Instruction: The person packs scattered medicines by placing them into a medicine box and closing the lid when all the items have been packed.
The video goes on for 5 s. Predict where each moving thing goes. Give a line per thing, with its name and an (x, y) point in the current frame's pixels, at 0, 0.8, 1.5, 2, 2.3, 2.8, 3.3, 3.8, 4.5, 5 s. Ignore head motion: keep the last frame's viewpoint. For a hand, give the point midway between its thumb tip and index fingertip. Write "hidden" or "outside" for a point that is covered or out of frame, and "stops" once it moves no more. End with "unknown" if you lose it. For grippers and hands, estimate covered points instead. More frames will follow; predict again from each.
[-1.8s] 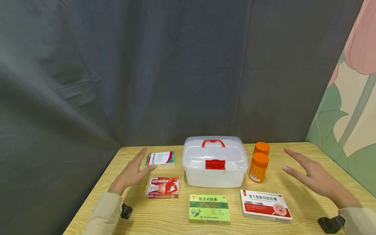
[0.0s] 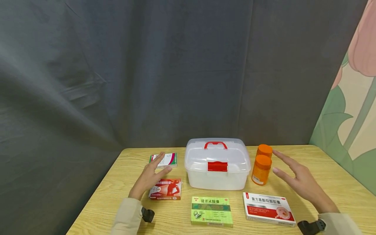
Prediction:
left hand: (172, 160) (176, 160) (181, 159) (184, 160) (185, 160) (187, 159) (189, 160) (189, 161) (192, 161) (193, 160)
right hand: (277, 160) (273, 159) (270, 160) (266, 160) (262, 160) (258, 159) (255, 160) (253, 161) stops

